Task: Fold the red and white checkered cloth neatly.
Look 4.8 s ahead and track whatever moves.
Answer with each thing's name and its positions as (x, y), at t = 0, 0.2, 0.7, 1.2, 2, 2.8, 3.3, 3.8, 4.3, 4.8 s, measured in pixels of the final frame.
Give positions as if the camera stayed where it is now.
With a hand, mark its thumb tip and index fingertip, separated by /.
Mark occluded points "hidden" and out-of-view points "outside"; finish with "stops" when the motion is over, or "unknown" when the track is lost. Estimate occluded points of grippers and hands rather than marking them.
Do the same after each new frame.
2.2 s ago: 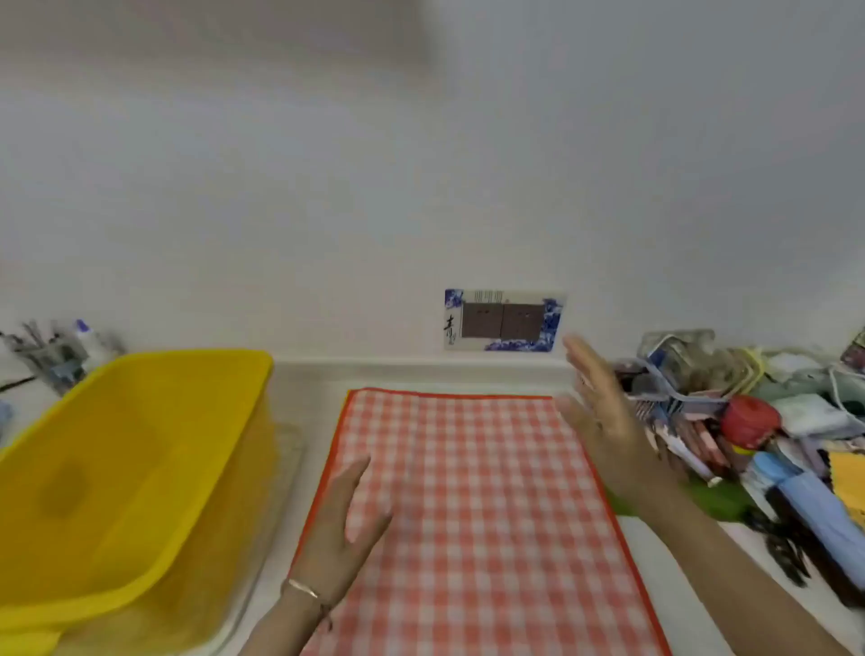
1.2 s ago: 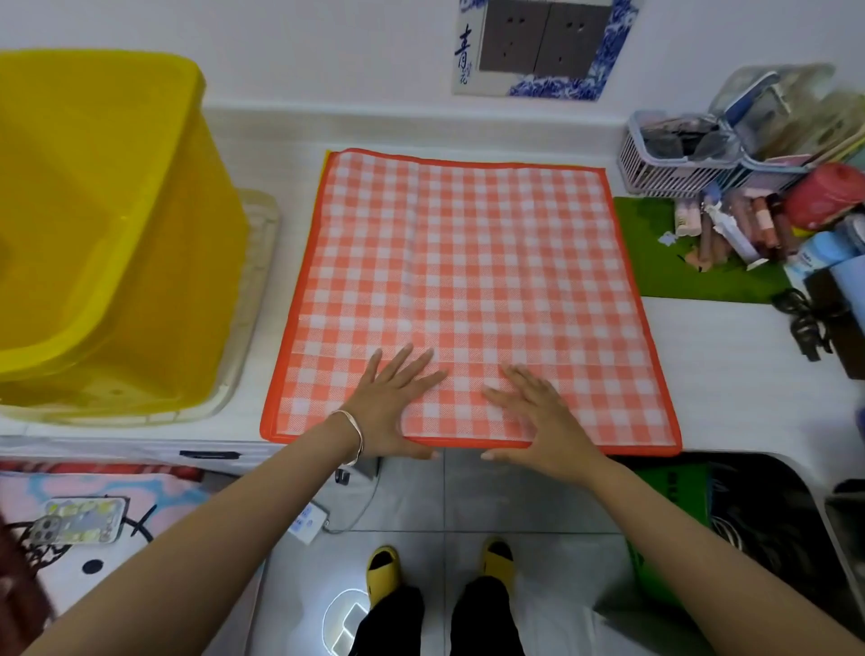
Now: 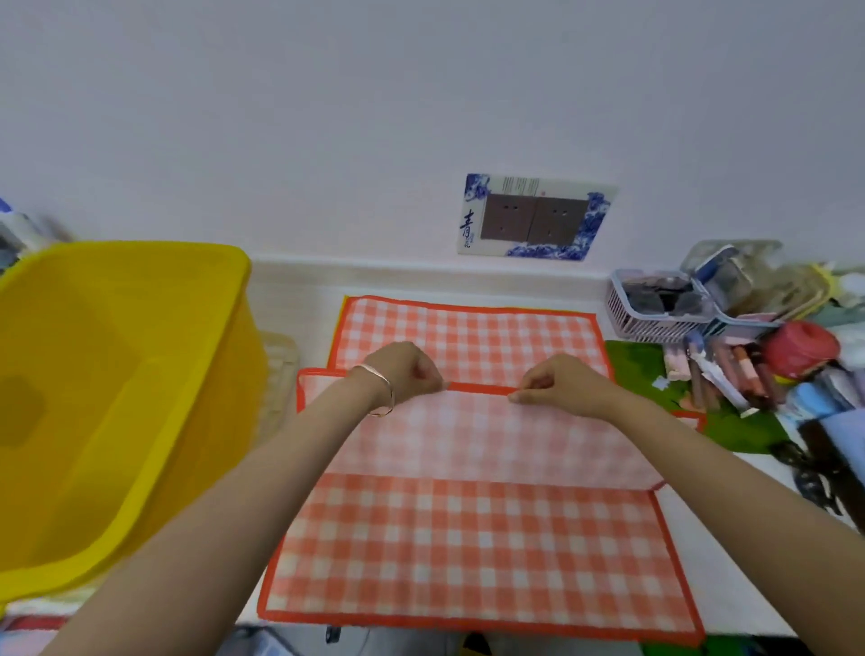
red and white checkered cloth: (480, 406) (478, 395) (473, 388) (471, 389) (471, 389) (473, 391) (479, 412) (481, 397) (483, 381) (472, 393)
left hand: (442, 384)/(433, 392) (433, 357)/(427, 345) (455, 455)/(447, 426) (460, 458)/(449, 423) (462, 466)/(453, 423) (453, 494)/(458, 440) (428, 478)/(445, 459) (438, 419)/(408, 418) (449, 349)/(437, 319) (476, 415)/(464, 379)
right hand: (508, 397)/(514, 403) (497, 371)/(500, 373) (482, 444)/(475, 424) (508, 509)/(495, 464) (504, 477)/(502, 434) (538, 502)/(505, 456) (531, 490)/(502, 466) (527, 430)/(538, 443) (513, 362)/(518, 351) (502, 364)/(504, 353)

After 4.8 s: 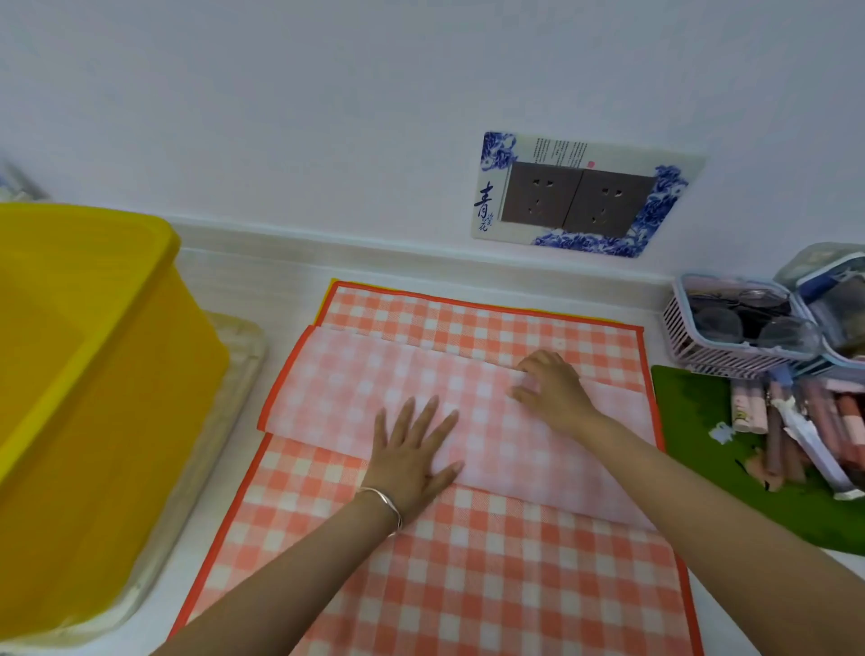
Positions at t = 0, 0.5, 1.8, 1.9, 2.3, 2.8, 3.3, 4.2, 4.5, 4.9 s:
red and white checkered cloth: (466, 419) (464, 421) (489, 431) (489, 431) (485, 433) (477, 448) (451, 494) (438, 524) stops
left hand: (460, 461)/(456, 405) (455, 449)/(447, 399) (417, 463)/(421, 414) (390, 457)/(390, 408) (462, 425)/(444, 364) (423, 395)/(408, 376) (391, 508)/(390, 442) (334, 587)/(384, 550) (357, 587)/(419, 572) (365, 562)/(382, 544)
right hand: (510, 386)/(516, 369) (463, 432)/(464, 396) (566, 536)/(527, 488) (577, 542)/(545, 490) (520, 512)/(520, 498) (537, 471)/(540, 458) (531, 450)/(535, 424) outside/(450, 611) (465, 649)/(439, 582) (497, 627)/(478, 583)

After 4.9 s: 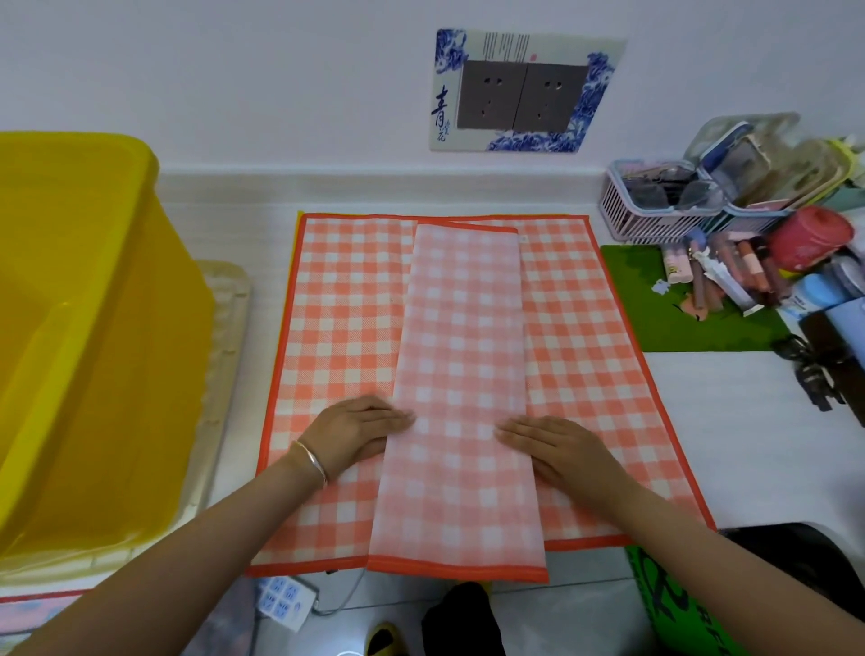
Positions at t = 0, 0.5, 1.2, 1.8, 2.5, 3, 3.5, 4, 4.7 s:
red and white checkered cloth: (462, 385) (467, 323) (461, 327) (461, 327) (440, 387) (458, 421) (460, 414) (457, 350) (457, 346)
left hand: (403, 432)/(412, 421) (411, 387)/(399, 398) (440, 456)/(445, 415) (407, 450)/(420, 405) (370, 430)/(440, 406) (389, 487)/(434, 430) (388, 445)/(407, 413) (402, 389)/(393, 388) (431, 365)/(430, 331)
right hand: (522, 454)/(499, 430) (521, 394)/(519, 399) (468, 451)/(461, 408) (519, 448)/(511, 410) (522, 497)/(489, 468) (495, 501)/(474, 438) (508, 438)/(496, 413) (510, 383)/(520, 382) (449, 361)/(451, 328)

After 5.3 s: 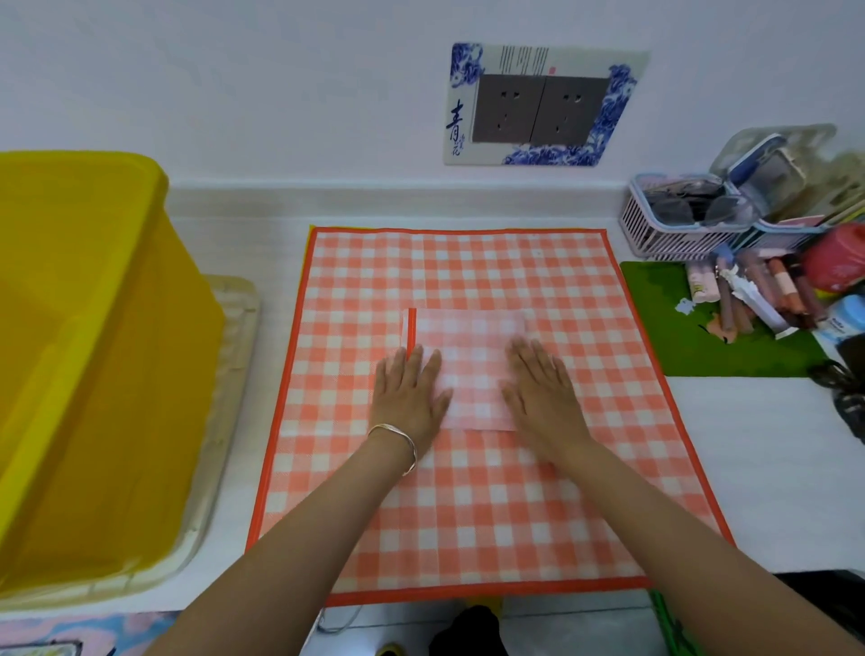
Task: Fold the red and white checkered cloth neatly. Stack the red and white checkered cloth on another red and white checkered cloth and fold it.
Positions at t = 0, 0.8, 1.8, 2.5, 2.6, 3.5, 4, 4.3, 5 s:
red and white checkered cloth: (468, 368) (468, 368) (536, 408) (771, 414) (769, 414) (774, 414) (770, 404) stops
red and white checkered cloth: (466, 446) (466, 446) (466, 446) (466, 446) (466, 446) (466, 446) (466, 446) (466, 446) (470, 397)
left hand: (442, 381)/(433, 342) (458, 347)/(441, 312) (474, 381)/(480, 389) (708, 396)/(699, 393) (706, 399)/(697, 394) (699, 390)/(684, 393) (565, 486)/(539, 438) (460, 604)/(445, 489) (440, 565)/(441, 534)
right hand: (504, 375)/(513, 335) (478, 350)/(499, 309) (592, 397)/(585, 391) (821, 401)/(807, 402) (819, 400)/(809, 396) (831, 398)/(828, 388) (601, 485)/(591, 456) (493, 596)/(481, 538) (483, 564)/(472, 550)

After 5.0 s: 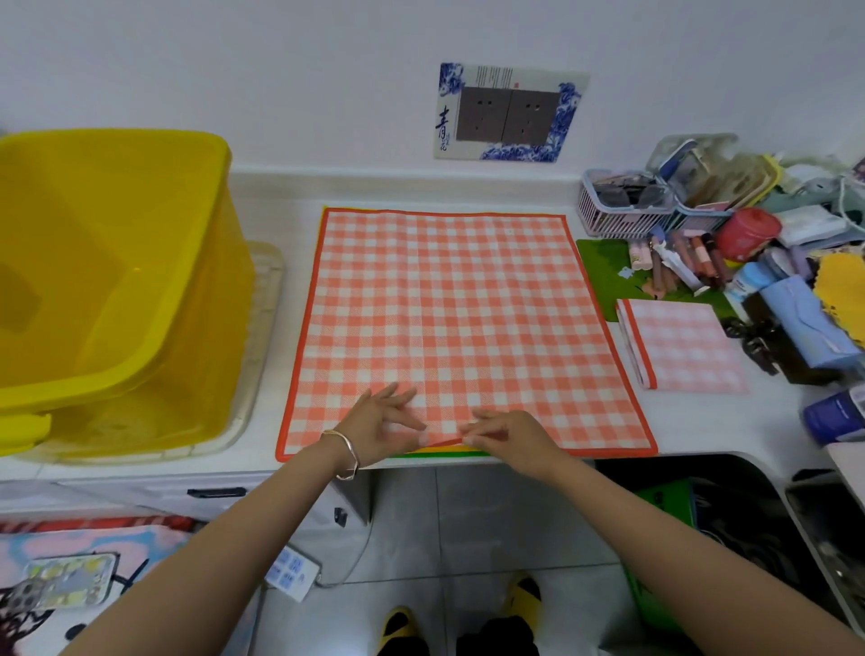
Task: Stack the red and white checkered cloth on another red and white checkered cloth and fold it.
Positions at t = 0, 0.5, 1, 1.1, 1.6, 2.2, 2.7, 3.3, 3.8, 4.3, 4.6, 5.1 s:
red and white checkered cloth: (453, 325) (458, 308) (459, 283) (455, 288) (457, 281) (452, 272) (452, 272) (453, 281) stops
left hand: (429, 438)/(430, 424) (419, 365)/(413, 373) (409, 261)/(407, 255) (417, 291)/(412, 287) (422, 333)/(411, 310) (434, 335)/(419, 305) (434, 334)/(419, 305) (450, 326)/(428, 300) (449, 326)/(433, 302) (375, 336)/(363, 310) (405, 347)/(404, 333) (430, 367)/(432, 335)
right hand: (461, 438)/(453, 433) (466, 370)/(465, 376) (461, 269)/(463, 271) (458, 267)/(461, 272) (444, 315)/(441, 298) (497, 329)/(500, 304) (544, 324)/(555, 301) (495, 278)/(495, 277) (452, 305)/(448, 291) (451, 311)/(445, 294) (448, 323)/(442, 304) (537, 360)/(542, 330)

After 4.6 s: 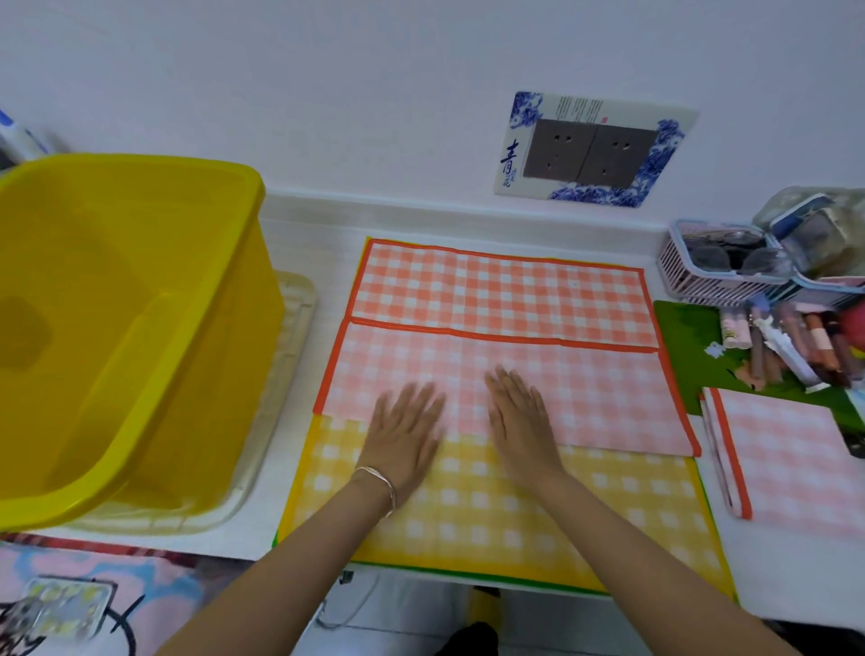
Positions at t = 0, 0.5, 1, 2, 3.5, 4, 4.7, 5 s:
red and white checkered cloth: (503, 344) (503, 344) (503, 344) (508, 392) (498, 366) stops
left hand: (436, 424)/(438, 400) (462, 462)/(469, 414) (464, 463)/(466, 411) (469, 442)/(432, 442) (486, 386)/(483, 356) (485, 377)/(474, 359) (495, 385)/(475, 358) (477, 376)/(474, 354)
right hand: (490, 401)/(485, 371) (597, 465)/(604, 419) (561, 468)/(528, 425) (559, 462)/(581, 483) (542, 342)/(533, 319) (512, 373)/(511, 353) (609, 375)/(614, 348) (510, 370)/(504, 352)

